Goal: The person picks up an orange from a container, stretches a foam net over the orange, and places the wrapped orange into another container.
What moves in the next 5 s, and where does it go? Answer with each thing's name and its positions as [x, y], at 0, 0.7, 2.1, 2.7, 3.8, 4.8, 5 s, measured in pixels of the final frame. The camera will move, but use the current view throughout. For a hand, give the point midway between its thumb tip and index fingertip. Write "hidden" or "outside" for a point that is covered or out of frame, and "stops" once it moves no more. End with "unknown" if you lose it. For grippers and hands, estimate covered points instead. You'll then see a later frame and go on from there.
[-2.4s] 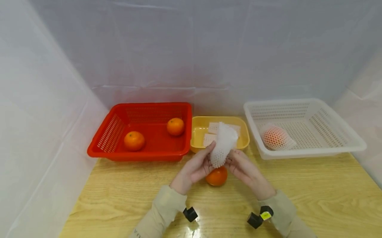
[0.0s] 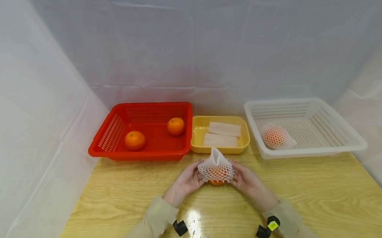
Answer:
orange: [217, 175] [217, 175] [216, 171] [218, 164] stops
left hand: [199, 159] [201, 160] [201, 159] [207, 155] [206, 152] stops
right hand: [224, 160] [224, 161] [219, 160] [223, 155] [220, 160] [220, 153] [221, 151]

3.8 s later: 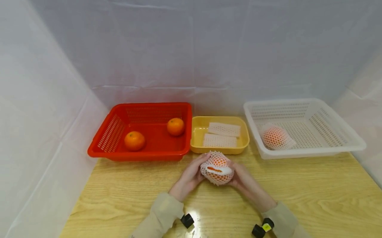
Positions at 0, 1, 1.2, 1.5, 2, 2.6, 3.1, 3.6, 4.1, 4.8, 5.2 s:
orange: [217, 167] [218, 166] [217, 165] [218, 163] [216, 161] [214, 161] [213, 162] [213, 160] [212, 152] [213, 156] [214, 157]
white foam net: [217, 168] [216, 166] [216, 165] [216, 163] [216, 161] [215, 162] [215, 163] [215, 162] [212, 152] [213, 154] [213, 157]
left hand: [206, 152] [204, 153] [204, 152] [205, 148] [205, 147] [203, 149] [205, 149] [204, 147] [198, 140] stops
right hand: [219, 160] [220, 153] [221, 151] [221, 149] [219, 153] [222, 152] [224, 151] [220, 156] [221, 150] [218, 147] [216, 147]

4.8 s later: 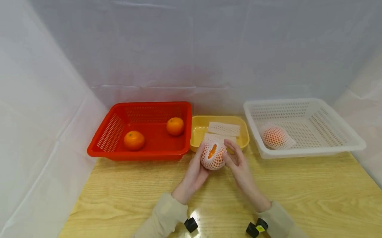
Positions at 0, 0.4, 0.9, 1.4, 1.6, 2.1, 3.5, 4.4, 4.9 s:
orange: [213, 155] [214, 157] [216, 158] [219, 160] [221, 159] [220, 154] [219, 156] [249, 142] [284, 130]
white foam net: [213, 154] [213, 156] [215, 157] [219, 160] [221, 158] [220, 154] [219, 155] [248, 142] [284, 130]
left hand: [201, 141] [199, 142] [201, 143] [203, 146] [205, 149] [215, 144] [215, 153] [208, 146] [182, 134]
right hand: [218, 146] [216, 146] [217, 146] [218, 148] [220, 146] [224, 144] [213, 150] [243, 137] [277, 126]

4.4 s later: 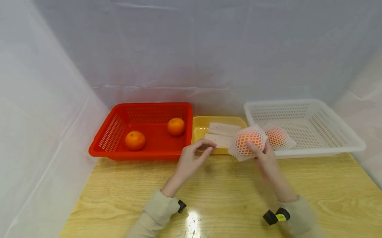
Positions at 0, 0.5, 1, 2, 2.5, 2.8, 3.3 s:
orange: [249, 142] [284, 131] [306, 129] [301, 140] stops
white foam net: [248, 143] [285, 131] [306, 127] [301, 139] stops
left hand: [209, 146] [183, 135] [158, 129] [131, 126] [135, 133] [134, 135] unknown
right hand: [243, 137] [277, 126] [295, 122] [290, 132] [290, 131] [292, 128] unknown

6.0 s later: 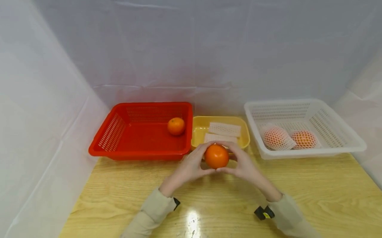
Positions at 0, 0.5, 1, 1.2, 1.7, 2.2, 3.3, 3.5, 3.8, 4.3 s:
orange: [217, 157] [219, 167] [216, 171] [216, 172] stops
white foam net: [225, 129] [225, 129] [225, 129] [225, 129] [225, 129] [225, 129] [221, 123] [220, 121] [223, 119] [232, 122]
left hand: [210, 154] [213, 163] [211, 167] [212, 167] [211, 168] [210, 168] [210, 168] [210, 168] [210, 167] [207, 151]
right hand: [211, 155] [213, 165] [211, 168] [211, 169] [212, 166] [220, 131] [222, 125] [222, 123] [222, 122] [227, 125]

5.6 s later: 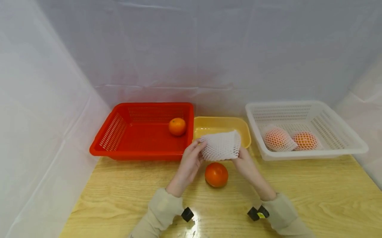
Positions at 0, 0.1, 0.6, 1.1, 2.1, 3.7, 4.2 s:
orange: [217, 175] [217, 175] [217, 175] [217, 175] [217, 175] [216, 169] [213, 164]
white foam net: [220, 146] [222, 149] [216, 157] [224, 152] [217, 166] [214, 169] [212, 165]
left hand: [202, 140] [205, 142] [210, 146] [211, 145] [202, 154] [200, 155] [201, 148]
right hand: [218, 146] [219, 147] [214, 149] [216, 149] [222, 155] [217, 159] [215, 157]

